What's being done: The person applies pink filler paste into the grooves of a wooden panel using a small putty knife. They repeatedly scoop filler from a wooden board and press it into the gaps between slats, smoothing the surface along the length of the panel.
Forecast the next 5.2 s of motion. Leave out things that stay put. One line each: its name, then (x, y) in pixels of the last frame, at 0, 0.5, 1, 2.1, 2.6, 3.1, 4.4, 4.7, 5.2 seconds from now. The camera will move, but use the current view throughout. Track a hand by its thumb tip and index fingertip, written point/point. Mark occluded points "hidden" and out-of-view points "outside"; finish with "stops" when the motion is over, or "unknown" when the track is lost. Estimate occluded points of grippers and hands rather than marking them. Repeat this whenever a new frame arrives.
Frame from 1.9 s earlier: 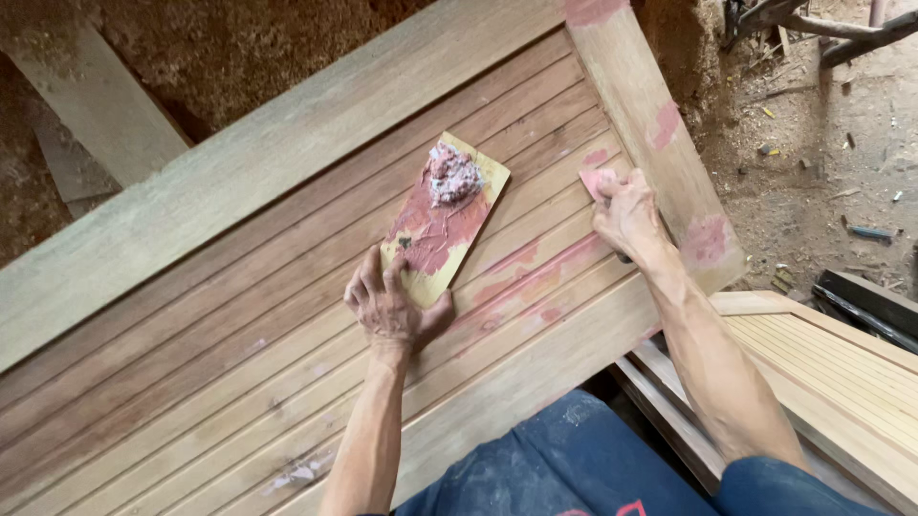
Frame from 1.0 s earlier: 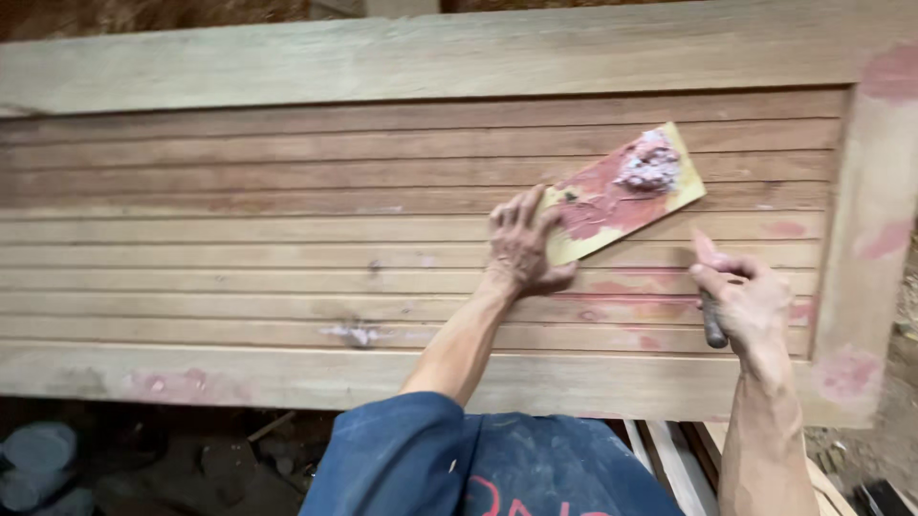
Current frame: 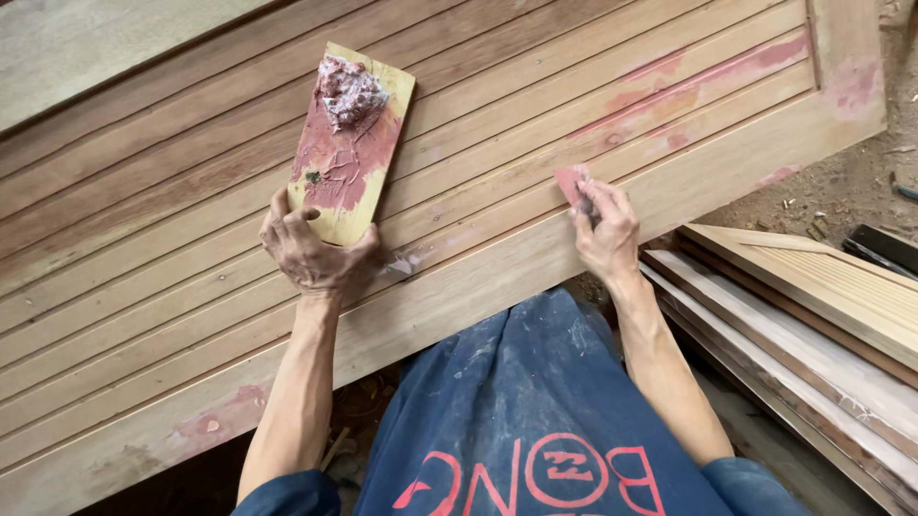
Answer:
yellow wooden board with pink filler: (349, 143) (352, 154) (337, 148) (334, 150) (337, 145) (337, 146) (329, 150) (326, 147) (335, 152)
small putty knife with dark handle: (585, 205) (548, 211) (401, 153) (572, 213) (568, 213) (568, 202) (561, 218) (520, 218) (503, 231)
left hand: (362, 221)/(310, 208) (359, 226)/(306, 197) (348, 227)/(289, 194) (336, 225)/(288, 194) (340, 224)/(289, 188) (340, 227)/(288, 195) (333, 234)/(281, 199) (332, 233)/(281, 199) (341, 234)/(292, 202)
right hand: (577, 210)/(583, 183) (537, 206)/(535, 185) (401, 157)/(382, 135) (563, 219)/(559, 220) (566, 213)/(560, 194) (562, 211)/(558, 191) (557, 200)/(562, 182) (512, 205)/(522, 190) (504, 239)/(490, 211)

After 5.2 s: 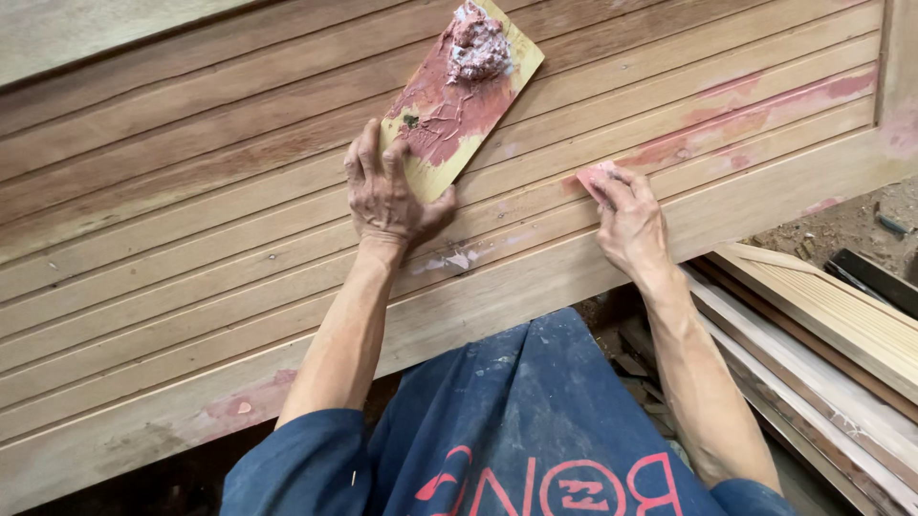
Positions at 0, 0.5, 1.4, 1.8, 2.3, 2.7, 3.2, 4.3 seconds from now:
yellow wooden board with pink filler: (455, 97) (461, 96) (457, 91) (462, 86) (467, 74) (468, 77) (453, 92) (443, 107)
small putty knife with dark handle: (607, 196) (604, 215) (512, 244) (625, 218) (645, 188) (621, 174) (571, 213) (516, 111)
left hand: (442, 186)/(405, 146) (444, 182)/(407, 139) (446, 182)/(408, 138) (452, 175)/(413, 133) (458, 167)/(421, 121) (459, 169)/(421, 125) (438, 179)/(400, 137) (425, 192)/(385, 140)
right hand: (606, 204)/(596, 175) (601, 216)/(595, 193) (520, 214)/(540, 174) (627, 206)/(634, 179) (643, 179)/(631, 165) (619, 160)/(615, 170) (562, 219)/(558, 192) (521, 120)/(506, 98)

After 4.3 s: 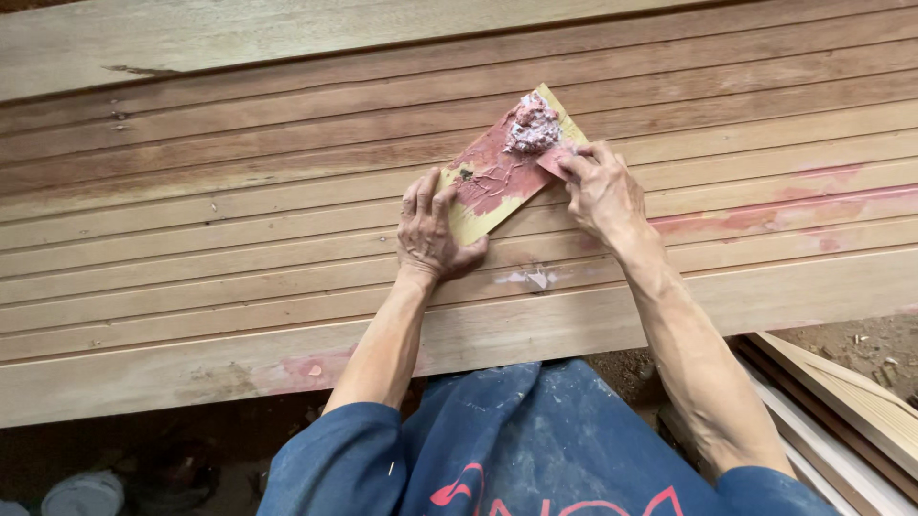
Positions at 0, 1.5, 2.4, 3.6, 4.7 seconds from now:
yellow wooden board with pink filler: (506, 165) (499, 131) stops
small putty knife with dark handle: (571, 175) (630, 256) (618, 261) (624, 279) (601, 259)
left hand: (480, 234)/(453, 187) (475, 206)/(449, 161) stops
right hand: (574, 183)/(563, 163) (637, 237)/(669, 209) (613, 238)/(652, 211) (637, 276)/(662, 230) (602, 234)/(646, 218)

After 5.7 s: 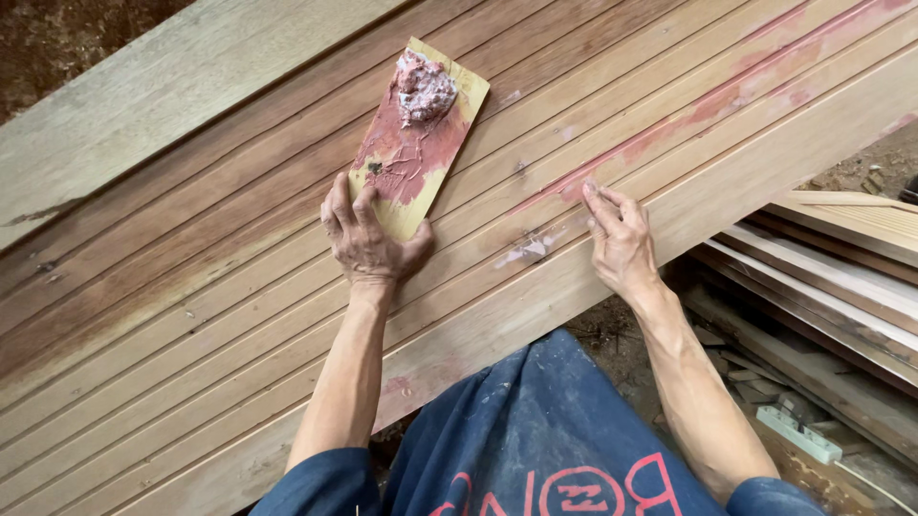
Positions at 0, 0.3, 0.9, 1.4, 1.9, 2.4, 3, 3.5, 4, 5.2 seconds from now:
small putty knife with dark handle: (600, 216) (583, 209) (567, 227) (507, 269) (569, 247) (638, 215) (556, 244) (605, 241) (578, 252) (586, 244)
right hand: (594, 220)/(587, 187) (581, 219)/(578, 192) (569, 209)/(591, 165) (511, 254)/(515, 211) (574, 234)/(595, 187) (622, 194)/(624, 169) (541, 251)/(534, 227) (604, 246)/(589, 229) (582, 234)/(611, 195) (590, 234)/(577, 223)

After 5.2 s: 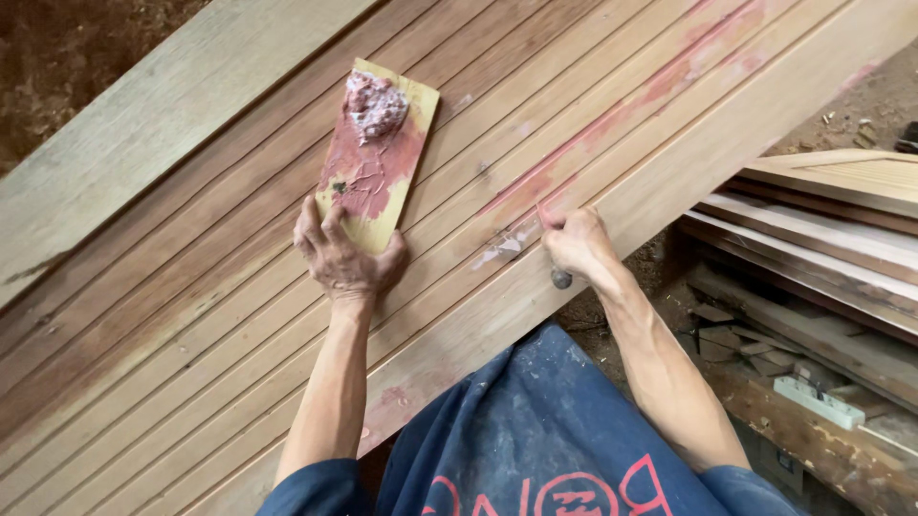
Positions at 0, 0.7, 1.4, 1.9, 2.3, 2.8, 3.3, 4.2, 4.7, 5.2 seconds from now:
yellow wooden board with pink filler: (373, 155) (362, 150) (355, 145) (371, 170) (380, 167) (394, 175) (387, 159) (400, 166) (400, 171) (390, 174)
small putty knife with dark handle: (552, 241) (440, 267) (466, 286) (526, 221) (533, 215) (521, 233) (516, 206) (566, 181) (500, 220) (482, 228)
left hand: (390, 231)/(339, 206) (380, 231)/(326, 202) (373, 224)/(323, 197) (388, 246)/(336, 220) (400, 250)/(351, 226) (405, 249)/(357, 222) (406, 234)/(356, 205) (399, 240)/(357, 199) (396, 244)/(355, 202) (391, 248)/(348, 205)
right hand: (553, 230)/(542, 220) (441, 248)/(433, 242) (453, 282)/(449, 267) (526, 233)/(520, 210) (534, 233)/(525, 219) (517, 219)/(538, 173) (499, 191)/(536, 153) (556, 176)/(549, 155) (499, 201)/(513, 180) (480, 228)/(473, 199)

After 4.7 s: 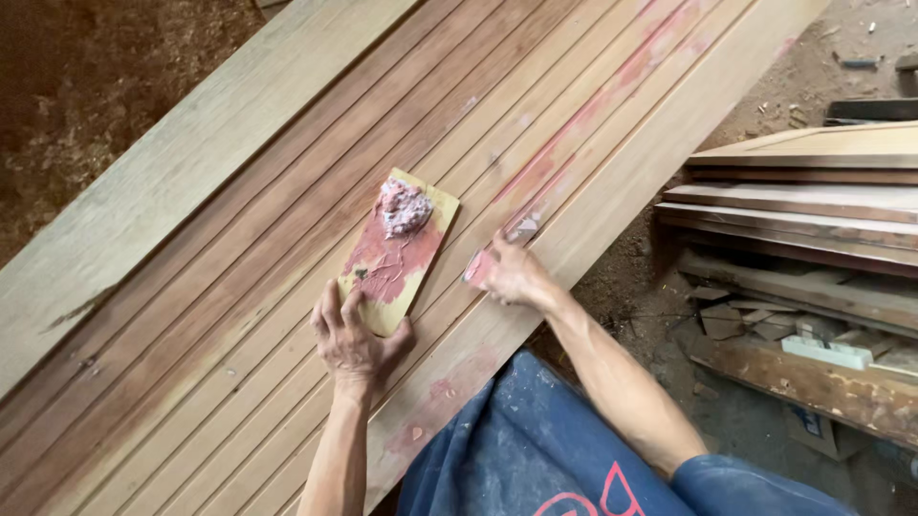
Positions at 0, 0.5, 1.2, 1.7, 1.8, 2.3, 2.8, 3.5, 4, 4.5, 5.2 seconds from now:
small putty knife with dark handle: (495, 277) (478, 285) (451, 257) (439, 264) (445, 275) (545, 244) (537, 245) (530, 259) (462, 267) (465, 245) (480, 254)
right hand: (492, 262)/(501, 234) (478, 288)/(466, 257) (446, 261)/(431, 244) (436, 271)/(419, 258) (440, 277)/(426, 270) (541, 254)/(531, 237) (532, 243)/(526, 229) (530, 258)/(519, 246) (455, 276)/(446, 247) (464, 253)/(453, 237) (488, 257)/(472, 245)

